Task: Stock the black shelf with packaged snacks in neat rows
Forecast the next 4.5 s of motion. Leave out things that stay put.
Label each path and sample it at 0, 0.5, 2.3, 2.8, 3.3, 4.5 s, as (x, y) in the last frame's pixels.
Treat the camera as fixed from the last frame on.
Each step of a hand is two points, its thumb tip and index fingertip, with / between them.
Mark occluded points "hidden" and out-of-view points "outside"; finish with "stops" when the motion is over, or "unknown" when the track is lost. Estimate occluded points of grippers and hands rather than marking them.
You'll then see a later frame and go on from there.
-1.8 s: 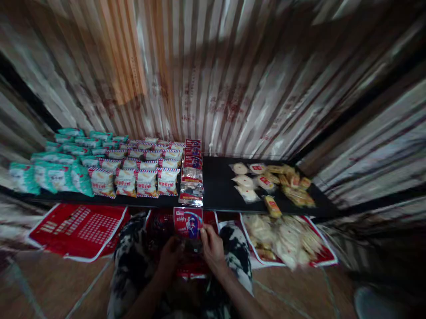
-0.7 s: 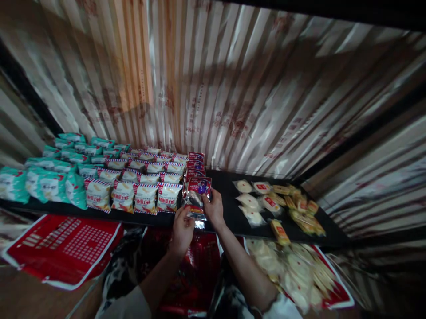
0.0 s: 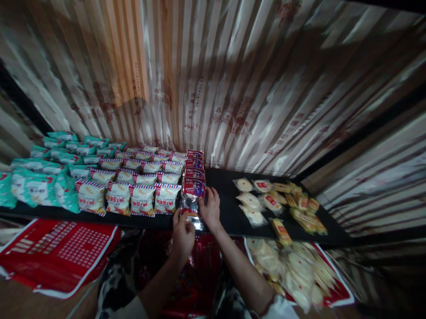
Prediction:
red and silver foil snack packet: hidden hidden hidden (175, 265) (185, 253) (213, 180)
right hand: (202, 197)/(206, 188) (186, 197)/(190, 187) unknown

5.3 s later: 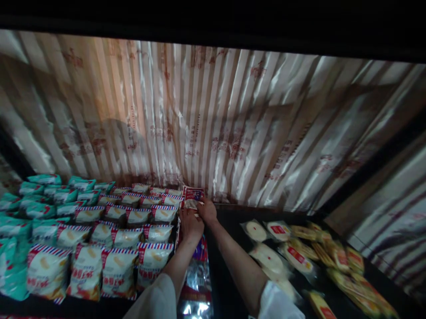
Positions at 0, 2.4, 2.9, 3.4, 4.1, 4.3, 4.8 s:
red and silver foil snack packet: hidden outside outside outside outside outside (203, 238)
left hand: (197, 218)/(199, 211) outside unknown

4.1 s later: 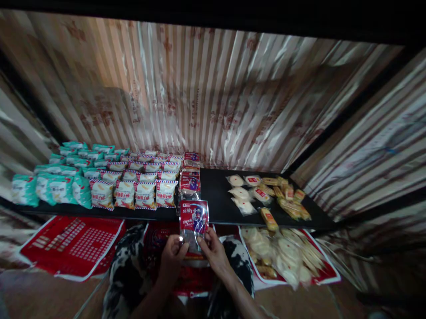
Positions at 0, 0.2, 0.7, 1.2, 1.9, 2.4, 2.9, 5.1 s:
red and silver foil snack packet: (194, 227) (201, 211) (199, 175) (192, 170) stops
left hand: (189, 242)/(184, 243) (196, 220)/(192, 217) (195, 193)/(194, 186) unknown
right hand: (199, 237)/(199, 231) (208, 215)/(210, 211) (204, 174)/(206, 174) (198, 169)/(201, 168) (193, 168)/(193, 163) (186, 167)/(188, 163) (201, 175)/(201, 172) (182, 254)/(178, 255)

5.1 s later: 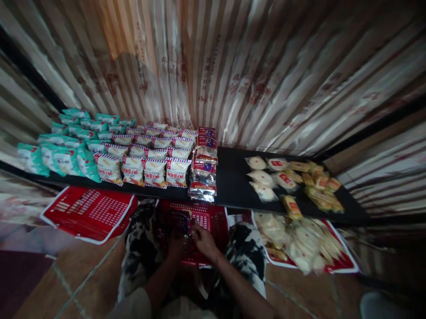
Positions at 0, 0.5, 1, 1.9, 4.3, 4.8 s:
red and silver foil snack packet: (184, 227) (191, 228) (215, 222) (213, 162) (207, 159) (207, 159)
left hand: (189, 233)/(183, 227) (193, 241)/(188, 237) (208, 218)/(207, 217) (208, 184)/(209, 175) unknown
right hand: (193, 232)/(189, 232) (201, 237)/(199, 233) unknown

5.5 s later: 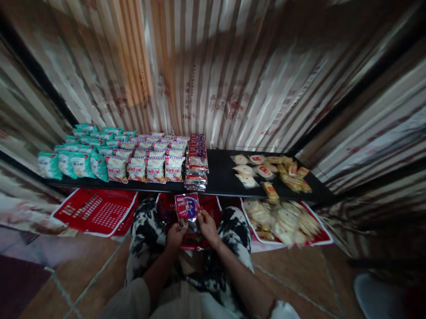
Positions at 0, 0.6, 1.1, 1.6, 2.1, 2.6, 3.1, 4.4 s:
red and silver foil snack packet: (188, 215) (198, 205) (210, 173) (201, 162) stops
left hand: (189, 224)/(185, 227) (194, 215)/(191, 214) (201, 187)/(201, 177) (196, 173)/(198, 167) (194, 176)/(195, 168) (192, 190)/(195, 183) (196, 211)/(200, 206) (192, 241)/(196, 242)
right hand: (198, 213)/(197, 217) (202, 213)/(206, 203) (214, 174)/(219, 167) (207, 161)/(209, 158) (203, 165)/(206, 160) (224, 173)/(224, 168) (256, 194)/(252, 188) (236, 200)/(233, 195)

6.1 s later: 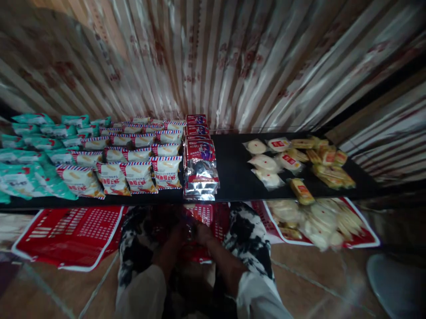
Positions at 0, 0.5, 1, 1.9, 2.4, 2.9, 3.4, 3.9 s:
red and silver foil snack packet: (188, 226) (188, 230) (188, 235) (203, 220) (214, 146) (204, 124) (198, 123) (199, 123)

